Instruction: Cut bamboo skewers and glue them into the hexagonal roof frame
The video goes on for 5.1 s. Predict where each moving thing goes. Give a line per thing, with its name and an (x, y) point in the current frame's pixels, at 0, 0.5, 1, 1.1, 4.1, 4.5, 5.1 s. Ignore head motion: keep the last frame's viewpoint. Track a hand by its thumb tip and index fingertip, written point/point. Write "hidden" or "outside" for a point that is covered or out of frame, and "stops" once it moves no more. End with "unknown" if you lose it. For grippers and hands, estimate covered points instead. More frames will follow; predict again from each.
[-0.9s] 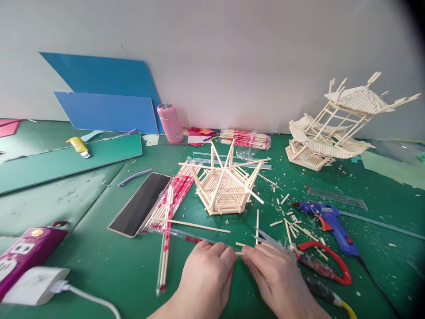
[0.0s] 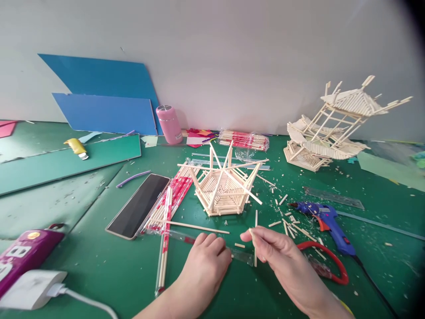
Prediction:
red and yellow handled scissors: (305, 261) (305, 261) (294, 257) (294, 258) hidden (305, 243) (305, 243)
short bamboo skewer piece: (251, 233) (245, 236) (239, 238) (238, 238) (241, 245) (242, 264) (231, 222)
bamboo skewer piece: (230, 259) (211, 253) stops
left hand: (229, 257)/(229, 268) (246, 247)/(255, 260) (241, 240)/(247, 248) (243, 242)/(244, 253) (246, 249)/(248, 261) (258, 261)/(262, 274) (236, 227)/(234, 232)
right hand: (253, 237)/(241, 237) (244, 240)/(231, 242) (310, 261)/(303, 249) (321, 270)/(311, 253) unknown

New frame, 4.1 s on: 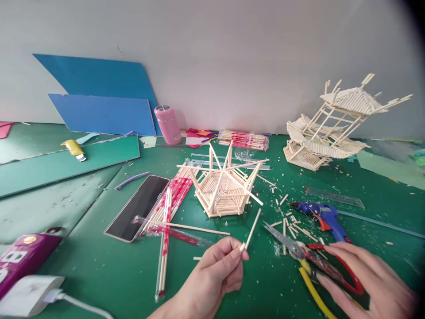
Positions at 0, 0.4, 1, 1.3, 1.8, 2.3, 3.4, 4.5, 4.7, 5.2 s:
short bamboo skewer piece: (242, 247) (244, 267) (233, 224) (237, 196) (226, 196) (231, 196) (230, 195) (231, 193) stops
left hand: (247, 252)/(250, 264) (261, 264)/(264, 277) (238, 230)/(236, 234) (222, 223)/(221, 222) (213, 205)/(214, 194) (220, 195)/(222, 200) (218, 194)/(223, 202) (219, 195)/(223, 205) (218, 195)/(223, 202) (225, 193)/(225, 205)

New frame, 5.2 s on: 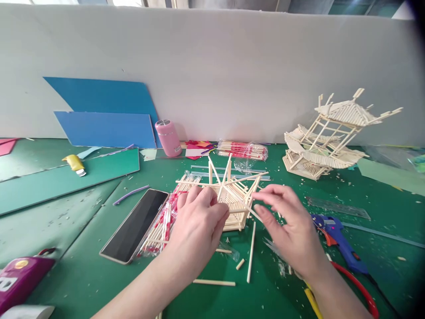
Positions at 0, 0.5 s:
right hand: (261, 209)/(252, 195) (348, 247)/(350, 240)

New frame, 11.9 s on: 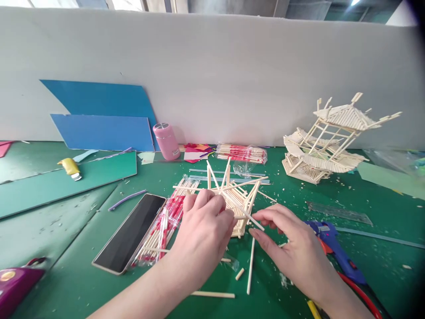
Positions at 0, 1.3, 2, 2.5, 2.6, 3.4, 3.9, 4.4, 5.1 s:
short bamboo skewer piece: (238, 218) (239, 217) (227, 220) (219, 222) (220, 221) (222, 221) (230, 218) stops
left hand: (234, 217)/(231, 230) (233, 217)/(229, 232) (199, 220)/(205, 220) (215, 236)/(213, 222) (214, 234)/(216, 225) (214, 235)/(217, 222) (214, 226)/(221, 218) (217, 220)/(225, 220) (214, 220)/(224, 225)
right hand: (256, 230)/(255, 221) (250, 223)/(253, 224) (245, 225)/(239, 211) (228, 219)/(222, 223) (227, 218)/(223, 225) (229, 223)/(220, 211) (273, 204)/(281, 219) (245, 217)/(239, 217) (244, 215)/(235, 216)

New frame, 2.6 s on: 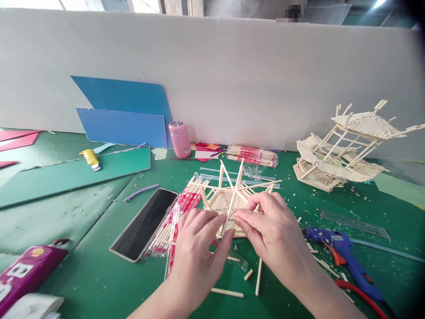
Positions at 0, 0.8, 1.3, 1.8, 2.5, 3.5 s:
short bamboo skewer piece: (234, 219) (237, 219) (245, 216) stops
left hand: (229, 231)/(231, 222) (228, 231)/(233, 219) (230, 222)/(237, 216) (232, 218)/(239, 219) (229, 217)/(238, 223) (230, 216)/(238, 223)
right hand: (242, 216)/(237, 222) (244, 221)/(236, 209) (291, 206)/(299, 221) (260, 217)/(253, 216) (260, 215)/(250, 215) (262, 216)/(248, 215)

